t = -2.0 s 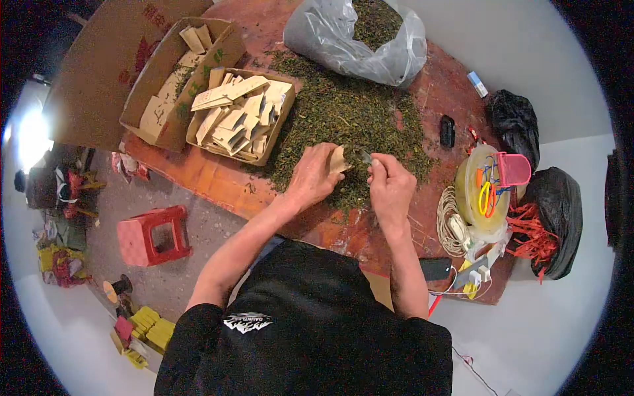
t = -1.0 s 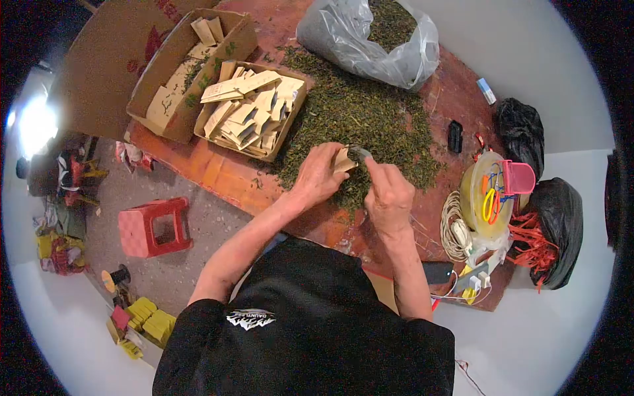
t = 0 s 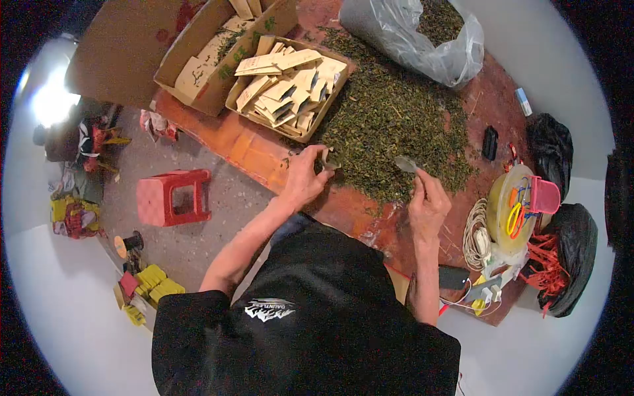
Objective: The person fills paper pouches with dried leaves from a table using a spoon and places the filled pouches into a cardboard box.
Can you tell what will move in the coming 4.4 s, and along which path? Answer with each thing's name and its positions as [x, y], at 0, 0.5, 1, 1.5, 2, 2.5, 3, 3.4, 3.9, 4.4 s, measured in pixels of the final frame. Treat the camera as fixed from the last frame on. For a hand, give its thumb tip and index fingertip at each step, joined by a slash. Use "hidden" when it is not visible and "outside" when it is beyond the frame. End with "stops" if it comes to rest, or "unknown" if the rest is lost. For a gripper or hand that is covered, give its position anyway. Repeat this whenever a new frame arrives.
metal spoon: [409, 166] [409, 169] [417, 165] [373, 128] [346, 137] [379, 126] [377, 132] [377, 151] [372, 157] [367, 150]
kraft paper pouch: [326, 162] [335, 159] [334, 161] [328, 137] [337, 143] [318, 123] [221, 17] [254, 15] [265, 8] [268, 9]
left hand: [330, 171]/[324, 149] [336, 171]/[329, 146] [336, 172]/[333, 144] [325, 154]/[327, 118] [333, 159]/[340, 126] [316, 139]/[318, 101] [229, 29]/[223, 22] [258, 23]/[247, 15] [269, 15]/[257, 9] [268, 16]/[256, 10]
right hand: [420, 180]/[418, 169] [421, 182]/[419, 173] [426, 179]/[429, 169] [386, 157]/[385, 137] [361, 168]/[352, 142] [393, 153]/[395, 135] [392, 155]/[392, 140] [387, 173]/[390, 162] [378, 177]/[382, 165] [375, 166]/[378, 158]

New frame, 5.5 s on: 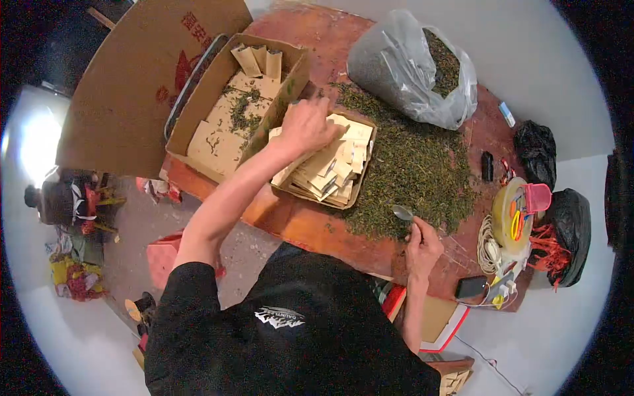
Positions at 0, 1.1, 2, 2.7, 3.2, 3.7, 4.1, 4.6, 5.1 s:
metal spoon: [405, 215] [440, 234] [429, 217] [430, 217] [437, 216] [430, 213] [421, 210] [419, 210] [442, 215]
kraft paper pouch: [332, 127] [386, 164] [391, 209] [397, 208] stops
left hand: [338, 128]/[323, 107] [384, 181]/[389, 155] [394, 221]/[395, 197] [397, 217]/[401, 196] stops
right hand: [417, 227]/[416, 218] [447, 240]/[448, 235] [435, 217]/[432, 214] [439, 216]/[435, 212] [446, 215]/[442, 212] [437, 215]/[433, 212] [426, 216]/[426, 209] [421, 227]/[424, 212] [448, 225]/[449, 218]

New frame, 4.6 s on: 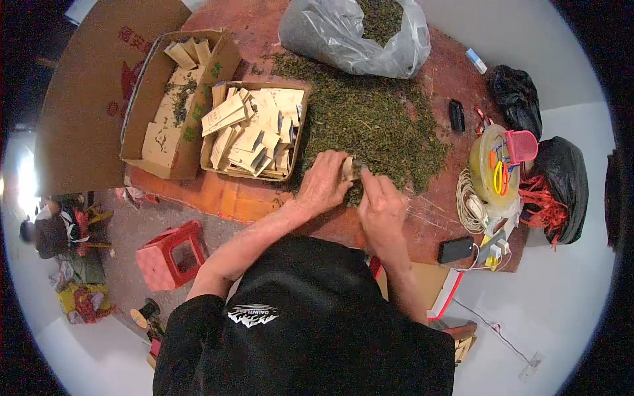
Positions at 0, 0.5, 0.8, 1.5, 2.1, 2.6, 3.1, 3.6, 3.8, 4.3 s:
metal spoon: [361, 169] [394, 172] [392, 171] [384, 170] [385, 171] [386, 169] [369, 168] [358, 163] [368, 162] [372, 180]
kraft paper pouch: [348, 169] [347, 170] [346, 170] [345, 171] [344, 167] [344, 167] [345, 169] [344, 169] [341, 167] [331, 179]
left hand: [346, 181]/[345, 156] [346, 180]/[342, 157] [342, 179]/[341, 156] [341, 181]/[340, 158] [342, 179]/[338, 154] [341, 177]/[340, 153] [342, 179]/[342, 155] [344, 180]/[341, 154] [341, 179]/[338, 154] [336, 189]/[330, 163]
right hand: [366, 189]/[366, 171] [403, 183]/[403, 174] [401, 175]/[402, 172] [390, 169]/[386, 166] [396, 171]/[392, 167] [395, 171]/[390, 166] [379, 170]/[378, 165] [372, 179]/[367, 166] [379, 185]/[376, 168] [387, 196]/[385, 185]

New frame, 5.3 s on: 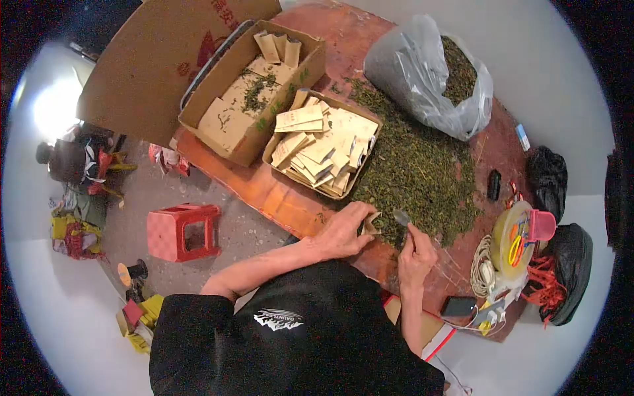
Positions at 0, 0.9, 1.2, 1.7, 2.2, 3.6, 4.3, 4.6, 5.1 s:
metal spoon: [403, 220] [401, 216] [399, 221] [400, 225] [395, 218] [403, 204] [409, 214] [409, 216] [411, 221]
kraft paper pouch: [369, 224] [253, 75] [269, 64] [303, 58] stops
left hand: [370, 236]/[373, 210] [263, 88]/[250, 74] [275, 75]/[264, 65] [305, 67]/[296, 55] [306, 68]/[299, 52] [227, 291]/[226, 289] [223, 292]/[222, 291] stops
right hand: [412, 235]/[411, 225] [406, 233]/[408, 221] [403, 238]/[406, 227] [399, 243]/[404, 234] [400, 234]/[402, 226] [411, 218]/[410, 208] [418, 231]/[418, 221] [416, 232]/[416, 222] [418, 236]/[419, 227]

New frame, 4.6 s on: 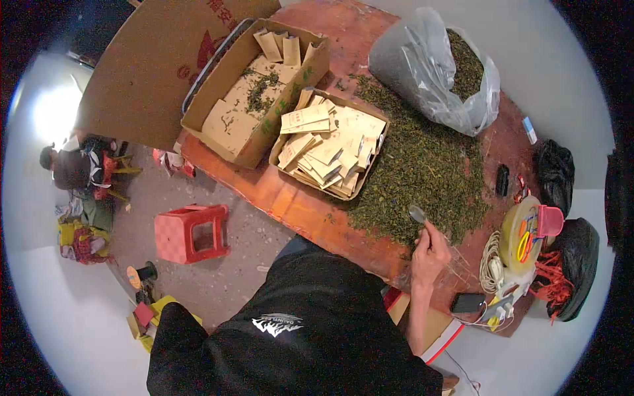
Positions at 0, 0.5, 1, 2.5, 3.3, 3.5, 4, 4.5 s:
metal spoon: [419, 216] [421, 221] [423, 230] [432, 240] [424, 237] [425, 236] [424, 226] [423, 222]
kraft paper pouch: [304, 117] [304, 117] [313, 114] [339, 141] [384, 214] stops
left hand: [230, 295]/[228, 295] [232, 293]/[228, 292] [305, 139]/[300, 124] [344, 164]/[343, 133] [385, 230]/[388, 207] stops
right hand: [426, 232]/[426, 222] [428, 236]/[429, 226] [432, 244]/[433, 234] [437, 252]/[440, 245] [432, 236]/[425, 234] [433, 236]/[428, 232] [432, 227]/[427, 223] [432, 223]/[425, 220]

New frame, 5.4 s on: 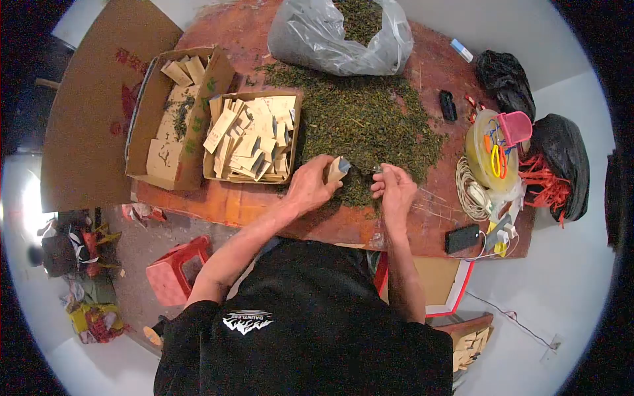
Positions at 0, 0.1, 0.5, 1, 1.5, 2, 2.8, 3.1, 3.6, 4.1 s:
metal spoon: [376, 168] [376, 169] [369, 169] [353, 165] [354, 165] [385, 170] [371, 169] stops
right hand: [387, 167]/[380, 164] [387, 167]/[381, 164] [378, 167]/[374, 164] [359, 172]/[359, 166] [360, 180]/[357, 168] [392, 176]/[393, 168] [378, 167]/[374, 167] [377, 167]/[372, 166] [380, 169]/[375, 167] [383, 166]/[378, 164]

